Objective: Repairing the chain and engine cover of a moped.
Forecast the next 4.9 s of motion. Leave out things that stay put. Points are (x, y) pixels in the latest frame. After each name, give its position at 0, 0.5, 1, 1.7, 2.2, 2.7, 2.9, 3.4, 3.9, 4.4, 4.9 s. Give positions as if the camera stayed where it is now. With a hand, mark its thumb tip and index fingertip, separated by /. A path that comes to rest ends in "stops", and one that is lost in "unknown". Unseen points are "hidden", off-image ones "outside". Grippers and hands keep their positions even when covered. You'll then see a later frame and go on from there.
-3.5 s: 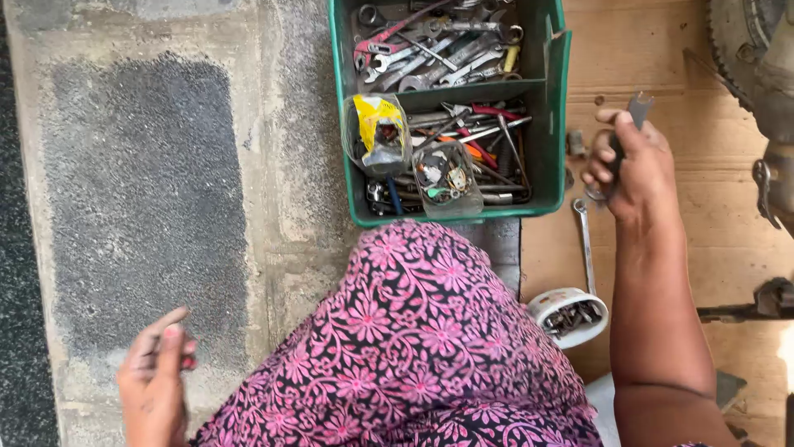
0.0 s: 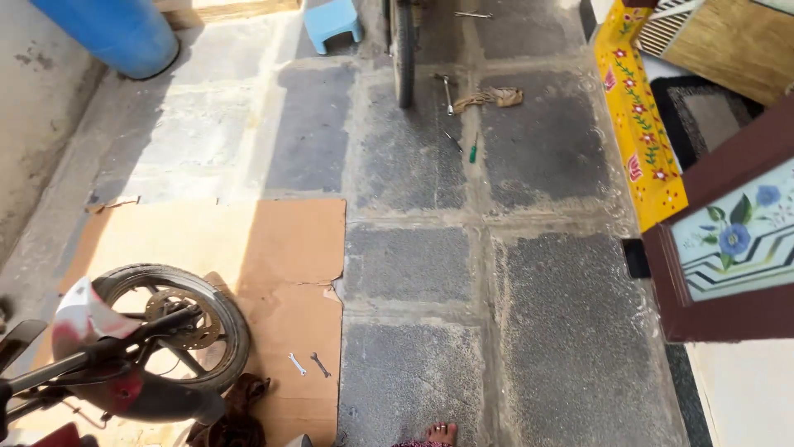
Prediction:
flat dark open-ended spanner: hidden hidden (563, 265) (490, 240) (377, 130) (363, 105) (381, 111) (338, 66) (327, 11) (338, 19) (347, 25)
small dark metal rod tool: hidden hidden hidden (188, 259) (171, 162) (159, 92) (155, 69) outside outside hidden hidden

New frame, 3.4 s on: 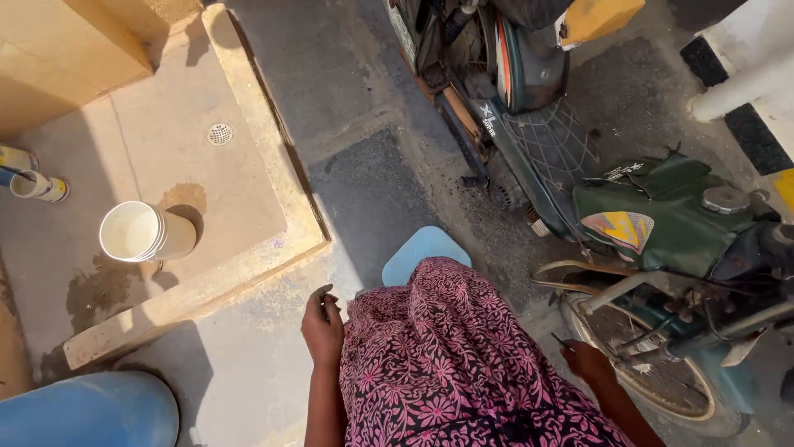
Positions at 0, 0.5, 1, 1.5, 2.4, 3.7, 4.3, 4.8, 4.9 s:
flat dark open-ended spanner: (562, 343) (511, 285) (487, 260) (467, 240) (513, 226) (544, 232) (549, 223) stops
small dark metal rod tool: (324, 307) (371, 183) hidden hidden hidden (510, 194) hidden hidden hidden
left hand: (330, 300)/(330, 289) (377, 173)/(378, 167) (427, 178)/(429, 181) (425, 215)/(421, 215) (444, 184)/(444, 183) (521, 199)/(518, 199) (538, 203)/(537, 195) (532, 207)/(533, 198) (533, 207)/(533, 198)
right hand: (562, 348)/(564, 344) (510, 288)/(513, 289) (491, 264)/(493, 264) (469, 241)/(476, 239) (505, 222)/(511, 225) (538, 233)/(545, 233) (546, 231)/(554, 221) (549, 238)/(555, 227) (547, 239)/(556, 227)

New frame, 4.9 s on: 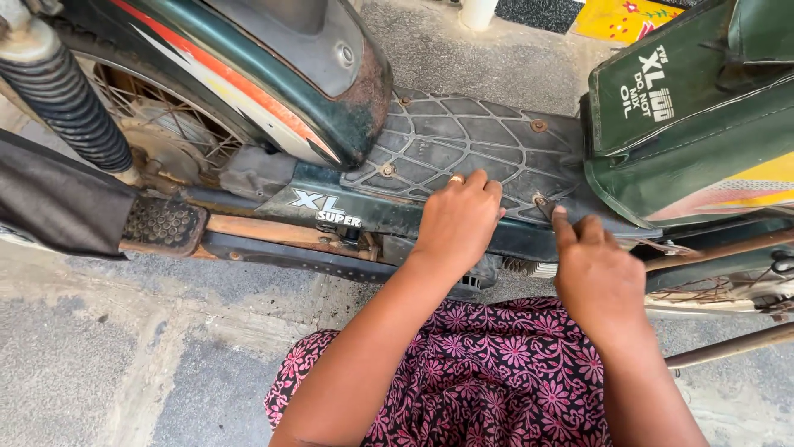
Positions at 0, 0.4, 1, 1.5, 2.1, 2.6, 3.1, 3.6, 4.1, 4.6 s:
flat dark open-ended spanner: (548, 211) (570, 220) (557, 213) (551, 212) (581, 239) (565, 257) (555, 276) (558, 274) (545, 280) (546, 277)
small dark metal rod tool: hidden hidden hidden hidden hidden hidden (520, 196) (519, 201) (510, 200) (501, 199)
left hand: (500, 215)/(486, 200) (499, 215)/(486, 201) (531, 211)/(521, 192) (531, 212)/(515, 163) (543, 229)/(542, 188) (545, 224)/(534, 213) (542, 198)/(523, 196) (536, 198)/(522, 195) (525, 192)/(536, 168) (524, 190)/(521, 178)
right hand: (572, 243)/(560, 212) (573, 245)/(582, 215) (569, 242)/(570, 224) (555, 246)/(562, 224) (569, 257)/(592, 230) (554, 269)/(573, 248) (539, 281)/(561, 259) (541, 279)/(562, 256) (531, 285)/(550, 262) (531, 282)/(549, 258)

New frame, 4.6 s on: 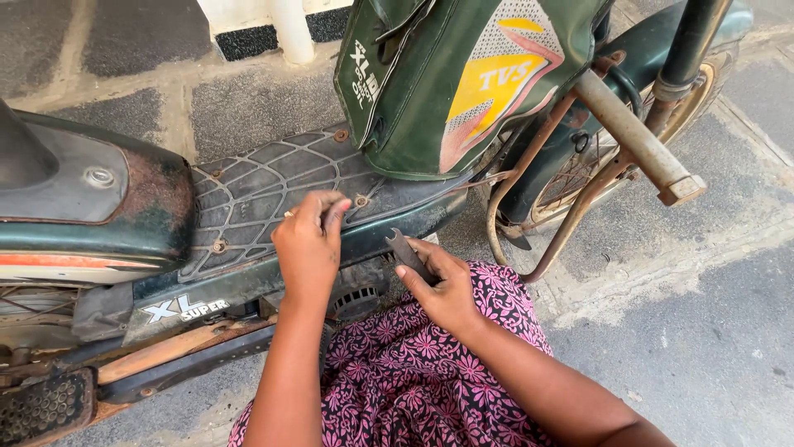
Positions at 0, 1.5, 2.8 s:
flat dark open-ended spanner: (411, 257) outside outside
green moped's front fork, fender and wheel: (595, 112) (606, 93) (622, 91)
left hand: (340, 200)/(331, 192) (333, 210)/(328, 207) (339, 217)/(333, 214)
right hand: (400, 269)/(406, 239) (622, 7)/outside outside

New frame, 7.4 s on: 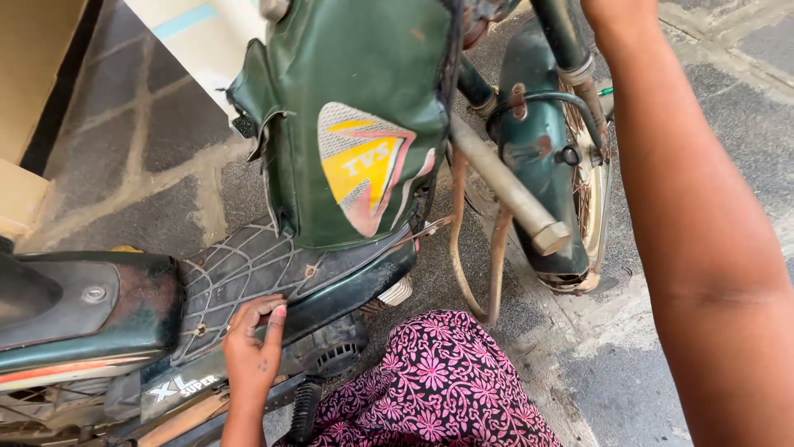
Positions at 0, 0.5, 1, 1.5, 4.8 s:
small dark metal rod tool: (262, 325) (256, 334) (247, 333) hidden hidden
left hand: (282, 308)/(280, 305) (272, 317)/(273, 313) (263, 313)/(263, 309) (292, 248)/(305, 259) unknown

